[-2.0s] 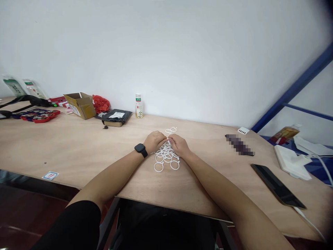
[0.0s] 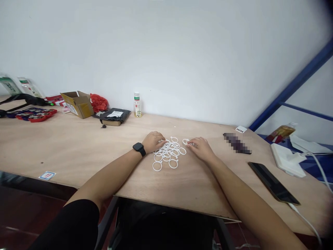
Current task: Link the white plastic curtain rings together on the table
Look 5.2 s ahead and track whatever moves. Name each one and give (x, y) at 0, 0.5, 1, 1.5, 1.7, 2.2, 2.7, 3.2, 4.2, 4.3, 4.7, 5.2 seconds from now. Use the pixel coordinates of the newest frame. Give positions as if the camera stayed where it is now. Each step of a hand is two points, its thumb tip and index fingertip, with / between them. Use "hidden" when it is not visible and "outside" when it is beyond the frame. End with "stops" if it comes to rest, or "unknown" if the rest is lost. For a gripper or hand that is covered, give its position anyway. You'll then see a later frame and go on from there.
white plastic curtain ring: hidden (175, 145) (174, 145) (177, 145) (176, 146) (175, 147) (175, 146) (178, 147) (189, 142) stops
left hand: (167, 141)/(165, 141) (174, 148)/(175, 141) (174, 148)/(173, 146) (175, 149)/(175, 148) (174, 149)/(174, 148) (174, 150)/(174, 149) (174, 148)/(174, 149) (175, 149)/(174, 149) (169, 144)/(167, 143) (169, 144)/(167, 143) (169, 145)/(168, 144) (172, 145)/(171, 145)
right hand: (188, 144)/(186, 144) (178, 148)/(175, 146) (177, 148)/(175, 144) (178, 148)/(174, 147) (178, 148)/(174, 148) (177, 148)/(175, 149) (177, 148)/(175, 148) (178, 148)/(177, 149) (187, 144)/(189, 139) (187, 144)/(189, 140) (189, 145)/(187, 142) (184, 142)/(183, 141)

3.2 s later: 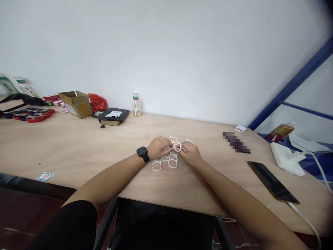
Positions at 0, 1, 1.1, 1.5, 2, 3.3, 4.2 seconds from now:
white plastic curtain ring: (177, 147) (188, 142) (188, 142) (189, 143) (187, 142) hidden hidden
left hand: (174, 149)/(173, 148) (168, 144)/(167, 143) (168, 144)/(167, 143) (169, 145)/(168, 143) (171, 145)/(170, 144) (173, 147)/(171, 146) (172, 150)/(171, 144)
right hand: (177, 147)/(176, 149) (187, 143)/(188, 139) (186, 143)/(188, 139) (189, 145)/(187, 141) (184, 141)/(183, 141) (177, 145)/(175, 145) (172, 153)/(170, 146)

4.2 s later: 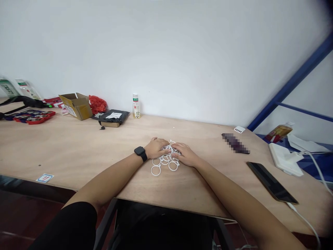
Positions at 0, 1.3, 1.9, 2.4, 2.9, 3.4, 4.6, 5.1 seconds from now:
pile of white curtain rings: (166, 158) (166, 165) stops
left hand: (171, 151)/(171, 145) (174, 156)/(174, 151) (173, 155)/(174, 152) (170, 153)/(173, 151) (167, 151)/(173, 150) (168, 150)/(173, 150) stops
right hand: (171, 154)/(169, 147) (172, 154)/(173, 156) (172, 154)/(172, 154) (174, 153)/(170, 153) (172, 157)/(169, 156) (172, 157)/(171, 157) (172, 155)/(171, 156) (174, 151)/(173, 153)

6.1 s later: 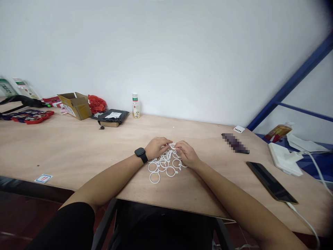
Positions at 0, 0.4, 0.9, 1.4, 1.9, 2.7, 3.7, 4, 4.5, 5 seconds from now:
white plastic curtain ring: (173, 146) (174, 148) (174, 148) (173, 149) (172, 150) (175, 137) stops
left hand: (170, 146)/(173, 143) (173, 149)/(173, 147) (174, 149)/(175, 146) (170, 149)/(174, 148) (168, 148)/(170, 152) (170, 151)/(171, 151) (170, 153)/(170, 152) (171, 153)/(173, 151) (168, 145)/(170, 145) (172, 149)/(172, 148)

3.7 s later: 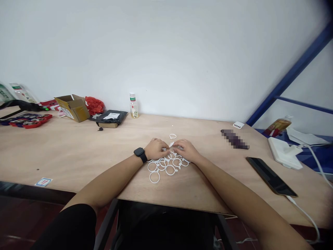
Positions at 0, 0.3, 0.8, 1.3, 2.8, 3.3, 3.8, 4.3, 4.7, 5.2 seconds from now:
white plastic curtain ring: (171, 145) (170, 143) (171, 145) (170, 148) (167, 150) (170, 147) (181, 135) stops
white plastic curtain ring: hidden hidden hidden hidden hidden hidden (181, 146) (173, 144) (170, 145) (170, 147)
left hand: (170, 152)/(170, 151) (171, 152)/(173, 150) (168, 144)/(169, 144) (171, 148)/(171, 147) (168, 151)/(169, 149) (168, 148)/(172, 142) (169, 149)/(170, 146) (170, 147)/(173, 144) (166, 144)/(171, 143) (165, 145)/(171, 146)
right hand: (174, 149)/(171, 146) (173, 150)/(169, 146) (174, 146)/(172, 147) (170, 150)/(170, 151) (171, 152)/(169, 152) (173, 150)/(171, 151) (184, 145)/(180, 143) (177, 143)/(175, 144) (173, 147)/(172, 147) (173, 150)/(169, 151)

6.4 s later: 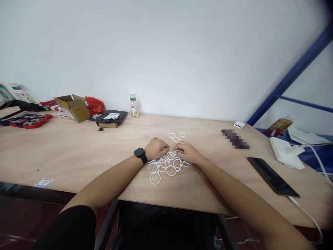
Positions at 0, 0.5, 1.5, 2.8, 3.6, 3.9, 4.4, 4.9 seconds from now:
white plastic curtain ring: (176, 152) (176, 147) (174, 148) (179, 132) stops
white plastic curtain ring: hidden hidden hidden hidden (172, 147) (170, 148) (171, 145) (186, 135)
left hand: (169, 149)/(170, 149) (171, 149)/(172, 144) (173, 149)/(172, 149) (171, 150)/(171, 148) (172, 147)/(172, 149) (169, 148)/(171, 149) (168, 146)/(174, 141) (165, 150)/(166, 147)
right hand: (179, 152)/(174, 152) (178, 144)/(177, 145) (176, 149)/(172, 148) (180, 149)/(175, 145) (176, 147)/(173, 148) (173, 151)/(170, 151) (174, 150)/(169, 149) (177, 146)/(175, 145)

